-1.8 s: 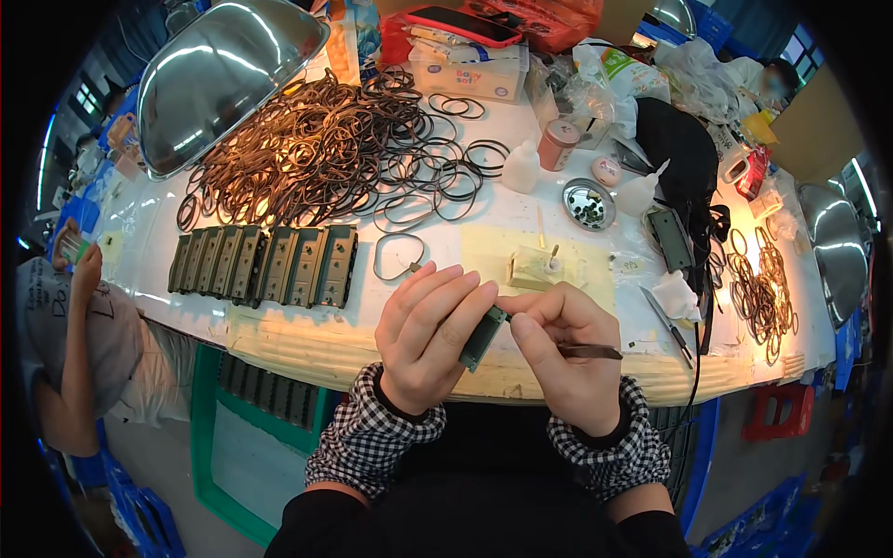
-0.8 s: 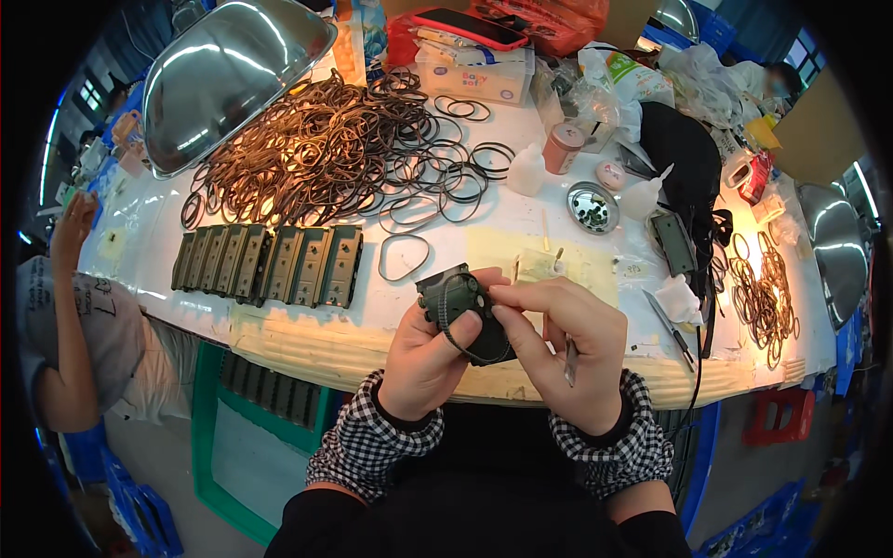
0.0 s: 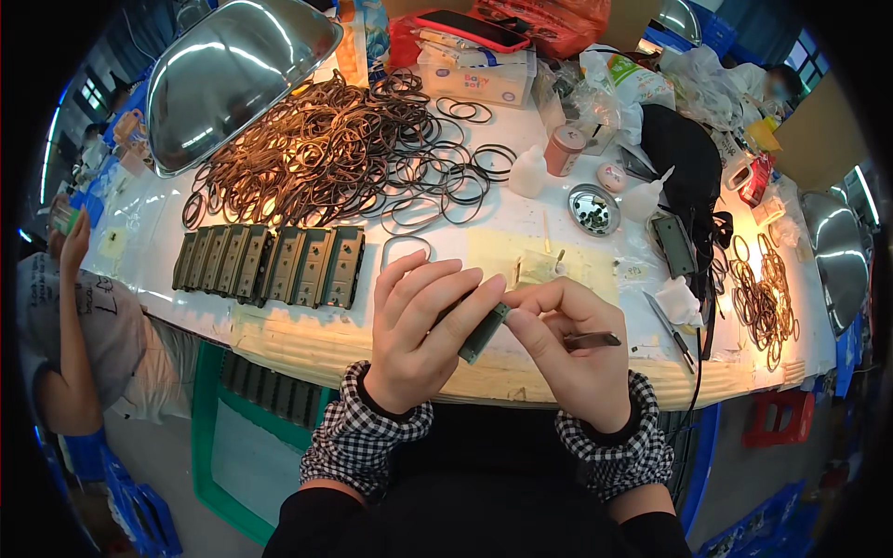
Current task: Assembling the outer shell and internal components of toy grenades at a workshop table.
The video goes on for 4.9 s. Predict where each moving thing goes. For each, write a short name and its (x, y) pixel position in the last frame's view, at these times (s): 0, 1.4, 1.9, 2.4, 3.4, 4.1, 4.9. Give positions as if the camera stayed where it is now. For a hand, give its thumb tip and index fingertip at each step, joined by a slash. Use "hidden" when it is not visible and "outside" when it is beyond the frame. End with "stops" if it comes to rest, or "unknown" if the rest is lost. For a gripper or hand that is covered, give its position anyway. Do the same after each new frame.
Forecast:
dark green plastic toy shell: (479, 331) (480, 328) (453, 309) (457, 319) (468, 331) stops
black ribbed rubber track loop: hidden (512, 321) (466, 325) (482, 334) (494, 346) (511, 352) (517, 349)
metal tweezers: (587, 340) (573, 334) (567, 362) (556, 349) (554, 378) (564, 373) (564, 357)
left hand: (472, 310)/(491, 279) (465, 323)/(493, 277) (459, 323)/(477, 278) (470, 334)/(488, 285) (482, 350)/(495, 282) (483, 346)/(491, 275) (483, 338)/(489, 274)
right hand: (514, 317)/(514, 316) (522, 310)/(522, 318) (502, 318)/(506, 290) (499, 318)/(502, 301) (512, 328)/(515, 321) (515, 317)/(516, 302) (517, 319)/(517, 301)

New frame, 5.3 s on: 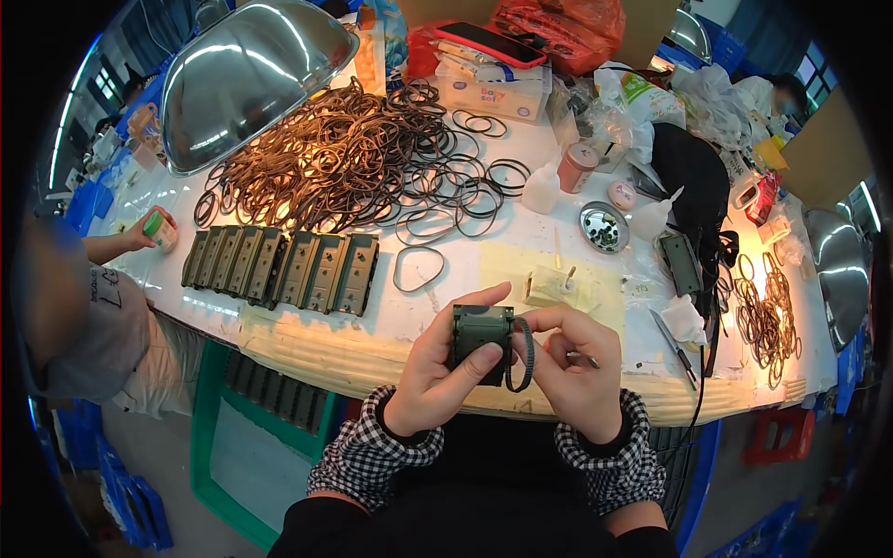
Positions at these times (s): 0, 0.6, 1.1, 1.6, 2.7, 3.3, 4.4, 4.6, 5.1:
black ribbed rubber track loop: (520, 354) (509, 354) (547, 352) (524, 358) (494, 352) (497, 354) (489, 339) stops
metal tweezers: (582, 360) (572, 376) (609, 356) (599, 359) (580, 327) (574, 331) (567, 351) (571, 351) (562, 353)
left hand: (497, 353)/(499, 288) (495, 351)/(506, 291) (494, 359)/(494, 288) (473, 345)/(478, 310) (477, 347)/(483, 322) (478, 348)/(489, 324) (476, 337)/(481, 306) (473, 334)/(480, 304) (479, 340)/(482, 306)
right hand: (516, 344)/(518, 329) (518, 341)/(526, 329) (562, 324)/(564, 316) (528, 326)/(523, 312) (512, 328)/(510, 323) (512, 328)/(511, 329) (509, 332)/(510, 317) (505, 335)/(501, 310) (506, 332)/(495, 309)

